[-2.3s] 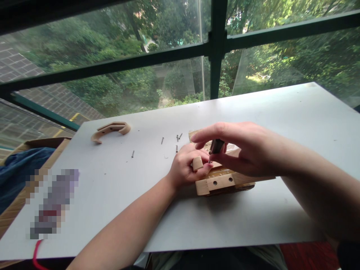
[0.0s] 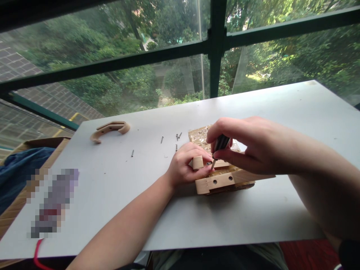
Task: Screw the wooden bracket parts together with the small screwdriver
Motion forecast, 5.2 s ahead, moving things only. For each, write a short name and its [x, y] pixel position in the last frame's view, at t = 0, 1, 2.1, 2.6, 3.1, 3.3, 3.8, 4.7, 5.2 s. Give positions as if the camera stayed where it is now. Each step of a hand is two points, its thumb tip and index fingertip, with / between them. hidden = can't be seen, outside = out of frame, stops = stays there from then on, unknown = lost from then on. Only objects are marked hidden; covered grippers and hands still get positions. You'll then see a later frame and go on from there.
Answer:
left hand: [213, 170]/[210, 161] [214, 168]/[208, 165] [213, 162]/[211, 164] [214, 162]/[213, 164] [213, 162]/[212, 164] [213, 162]/[213, 164] [215, 163]/[211, 164] [214, 161]/[210, 161] [214, 160]/[209, 161]
right hand: [222, 155]/[212, 146] [221, 149]/[213, 142] [223, 148]/[215, 142] [220, 149]/[219, 146] [218, 142]/[222, 143] [216, 139]/[225, 142] [214, 138]/[224, 143] [215, 140]/[224, 141] [220, 150]/[205, 140]

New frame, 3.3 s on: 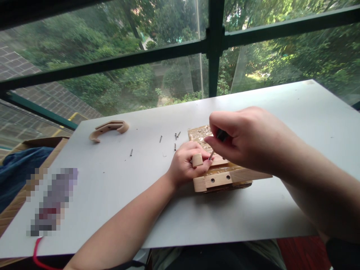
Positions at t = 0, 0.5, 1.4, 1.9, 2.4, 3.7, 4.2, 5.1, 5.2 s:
small black-handled screwdriver: [220, 137] [218, 139] [219, 138] [214, 139] [212, 138] [209, 143] [220, 136] stops
right hand: [213, 138]/[222, 141] [211, 137]/[221, 141] [212, 139]/[221, 140] [217, 148]/[202, 138] [225, 147]/[207, 139] [225, 147]/[198, 141] [219, 136]/[213, 136] [222, 145]/[215, 142] [222, 145]/[218, 142]

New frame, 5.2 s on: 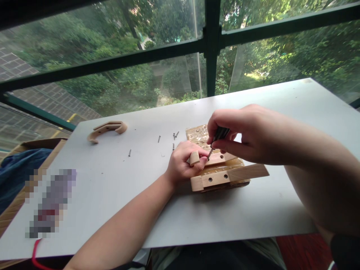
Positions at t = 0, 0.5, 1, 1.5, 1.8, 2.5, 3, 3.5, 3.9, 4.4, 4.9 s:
small black-handled screwdriver: [219, 136] [219, 135] [216, 136] [210, 135] [212, 135] [212, 137] [208, 137] [207, 154] [207, 142] [208, 142] [210, 138]
left hand: [206, 158]/[208, 158] [206, 158]/[208, 159] [205, 158]/[207, 160] [209, 160]/[205, 160] [209, 160]/[207, 159] [208, 160]/[204, 161] [208, 160]/[205, 161] [209, 159]/[199, 163] [207, 160]/[205, 160] stops
right hand: [218, 144]/[215, 141] [213, 144]/[221, 144] [207, 141]/[213, 142] [208, 143]/[195, 137] [210, 143]/[207, 142] [203, 144]/[213, 142] [205, 147]/[200, 139] [216, 160]/[197, 150] [211, 154]/[198, 146] [211, 154]/[204, 148] [213, 149]/[208, 144]

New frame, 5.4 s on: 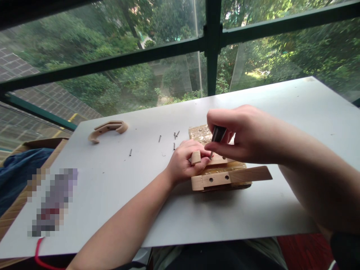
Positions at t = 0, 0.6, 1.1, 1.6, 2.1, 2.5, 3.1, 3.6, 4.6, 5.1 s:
small black-handled screwdriver: [218, 136] [215, 132] [212, 139] [211, 136] [211, 144] [210, 135] [211, 146] [217, 139] [215, 140] [214, 139]
left hand: [209, 159]/[209, 159] [211, 159]/[207, 158] [211, 158]/[208, 160] [210, 159]/[206, 159] [211, 158]/[207, 159] [211, 160]/[207, 160] [210, 160]/[206, 161] [210, 160]/[208, 160] [212, 169]/[205, 159] [212, 167]/[206, 159]
right hand: [212, 147]/[221, 140] [199, 138]/[218, 139] [221, 141]/[207, 141] [200, 145]/[210, 142] [221, 145]/[206, 147] [201, 143]/[208, 139] [222, 152]/[201, 151] [207, 146]/[214, 142] [214, 150]/[211, 145] [211, 150]/[211, 143]

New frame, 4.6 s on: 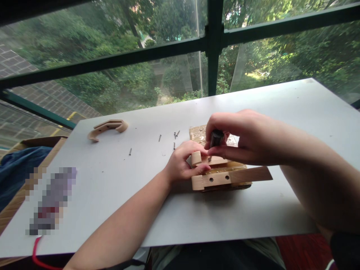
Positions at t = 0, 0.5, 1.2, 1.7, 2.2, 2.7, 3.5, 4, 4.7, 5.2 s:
small black-handled screwdriver: [215, 140] [214, 138] [215, 145] [226, 141] [219, 150] [220, 141] [221, 145] [215, 147] [215, 142] [213, 142]
left hand: [212, 169]/[206, 159] [212, 167]/[206, 159] [212, 165]/[207, 160] [214, 165]/[211, 159] [214, 166]/[211, 160] [214, 167]/[213, 159] [214, 167]/[209, 158] [213, 166]/[208, 151] [214, 167]/[207, 153] [214, 166]/[208, 156]
right hand: [215, 150]/[212, 145] [212, 150]/[212, 143] [226, 155]/[209, 155] [220, 152]/[221, 146] [224, 167]/[210, 160] [220, 155]/[216, 147] [229, 156]/[210, 152] [216, 154]/[213, 154] [213, 151]/[211, 150] [208, 151]/[209, 150]

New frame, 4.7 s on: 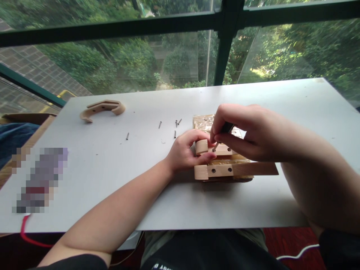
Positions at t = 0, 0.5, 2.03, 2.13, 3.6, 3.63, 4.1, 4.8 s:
right hand: [222, 140]/[219, 139] [216, 139]/[217, 139] [237, 137]/[216, 133] [235, 138]/[221, 136] [216, 137]/[219, 134] [216, 135]/[216, 132] [235, 144]/[217, 143] [214, 142]/[228, 139]

